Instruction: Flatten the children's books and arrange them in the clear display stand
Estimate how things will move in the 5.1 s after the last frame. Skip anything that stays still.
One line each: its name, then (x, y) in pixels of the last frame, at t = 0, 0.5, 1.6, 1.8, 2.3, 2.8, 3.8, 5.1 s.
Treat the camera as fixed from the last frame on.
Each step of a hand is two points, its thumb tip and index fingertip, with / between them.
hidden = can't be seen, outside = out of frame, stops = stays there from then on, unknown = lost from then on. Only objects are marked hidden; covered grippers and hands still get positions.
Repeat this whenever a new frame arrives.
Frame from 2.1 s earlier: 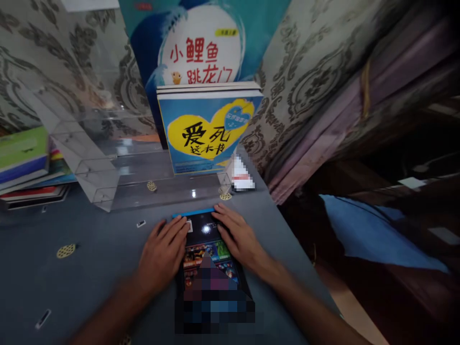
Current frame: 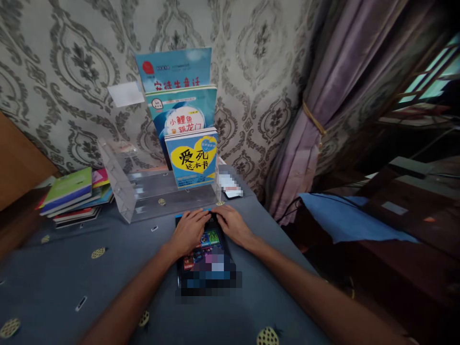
left hand: (202, 224)/(212, 217) (203, 225)/(212, 219) (202, 227)/(211, 221) (202, 231)/(215, 228) (205, 235)/(217, 230) (205, 236)/(219, 234) (216, 250)/(219, 237) (220, 255)/(222, 243)
right hand: (217, 215)/(207, 212) (220, 215)/(209, 212) (217, 217)/(207, 213) (217, 217)/(207, 214) (215, 219)/(205, 215) (214, 219)/(203, 216) (222, 228)/(205, 218) (228, 231)/(208, 226)

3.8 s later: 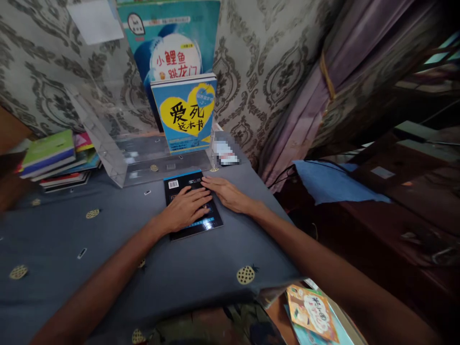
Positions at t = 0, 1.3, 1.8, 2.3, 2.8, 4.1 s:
left hand: (208, 209)/(212, 199) (211, 213)/(214, 203) (212, 217)/(215, 207) (213, 220)/(214, 208) (215, 227)/(217, 212) (213, 228)/(219, 219)
right hand: (215, 192)/(198, 182) (220, 193)/(201, 190) (223, 199)/(203, 195) (224, 202)/(203, 196) (225, 204)/(205, 197) (227, 209)/(208, 204)

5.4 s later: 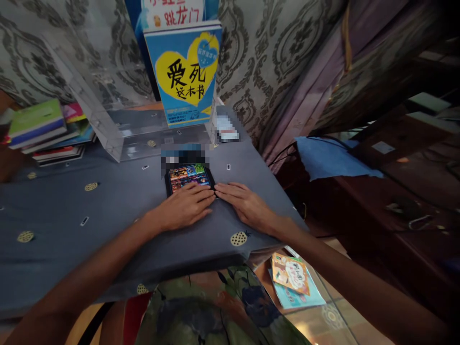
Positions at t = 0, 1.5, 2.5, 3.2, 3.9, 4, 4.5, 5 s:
left hand: (212, 211)/(217, 199) (188, 222)/(188, 207) (178, 224)/(179, 217) (165, 216)/(175, 213) (164, 219)/(174, 212) (164, 217)/(175, 213) (164, 208)/(176, 201) (166, 205)/(175, 196)
right hand: (232, 201)/(210, 193) (227, 210)/(204, 201) (174, 211)/(163, 206) (173, 200)/(163, 201) (175, 206)/(162, 203) (174, 205)/(162, 204) (174, 192)/(164, 191) (174, 190)/(162, 186)

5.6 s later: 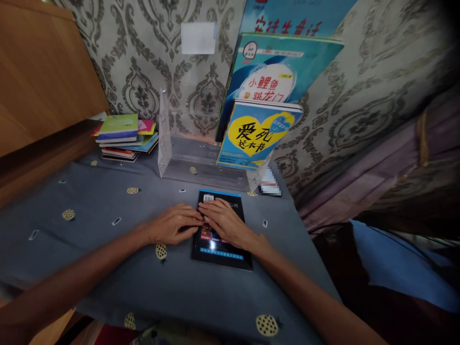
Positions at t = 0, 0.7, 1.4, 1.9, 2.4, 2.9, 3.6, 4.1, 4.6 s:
left hand: (198, 229)/(206, 227) (200, 218)/(204, 221) (198, 206)/(204, 200) (205, 204)/(207, 203) (207, 205)/(210, 200) (211, 204)/(214, 203) (219, 201)/(220, 201) (228, 206)/(230, 200) (235, 204)/(239, 199)
right hand: (204, 217)/(193, 209) (204, 218)/(196, 205) (204, 218)/(199, 204) (204, 215)/(207, 198) (206, 214)/(212, 197) (214, 209)/(212, 196) (220, 209)/(220, 195) (233, 211)/(231, 198) (243, 208)/(233, 202)

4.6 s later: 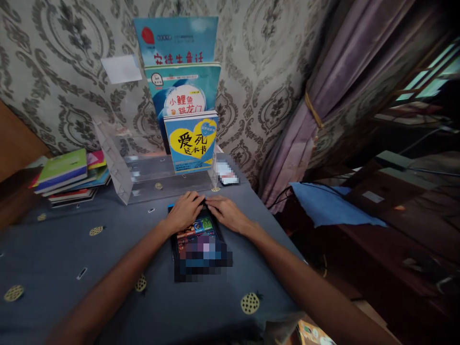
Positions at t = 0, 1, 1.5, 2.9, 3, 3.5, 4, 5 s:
left hand: (201, 206)/(205, 199) (205, 210)/(210, 203) (205, 219)/(213, 212) (217, 248)/(224, 244) (221, 256)/(228, 251) (211, 268)/(222, 257) (172, 214)/(171, 200) (178, 244)/(197, 244)
right hand: (208, 206)/(200, 204) (214, 222)/(206, 219) (215, 221)/(209, 223) (217, 216)/(218, 229) (216, 218)/(216, 229) (214, 222)/(208, 223) (212, 227)/(207, 222) (232, 197)/(221, 195)

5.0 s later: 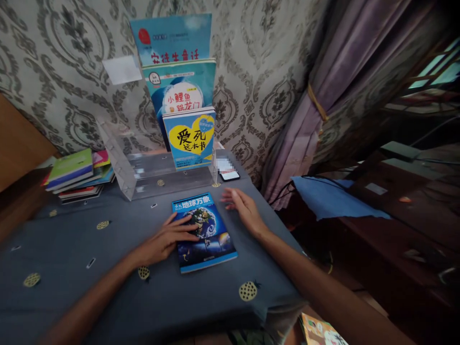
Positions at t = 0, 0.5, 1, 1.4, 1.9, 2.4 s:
left hand: (180, 236)/(198, 236) (181, 228)/(189, 219) (171, 212)/(179, 206) (171, 212)/(178, 209) (177, 211)/(183, 207) (183, 209)/(187, 208)
right hand: (232, 191)/(221, 190) (217, 212)/(210, 211) (216, 214)/(209, 215) (214, 215)/(209, 216) (199, 220)/(194, 212) (186, 221)/(182, 204)

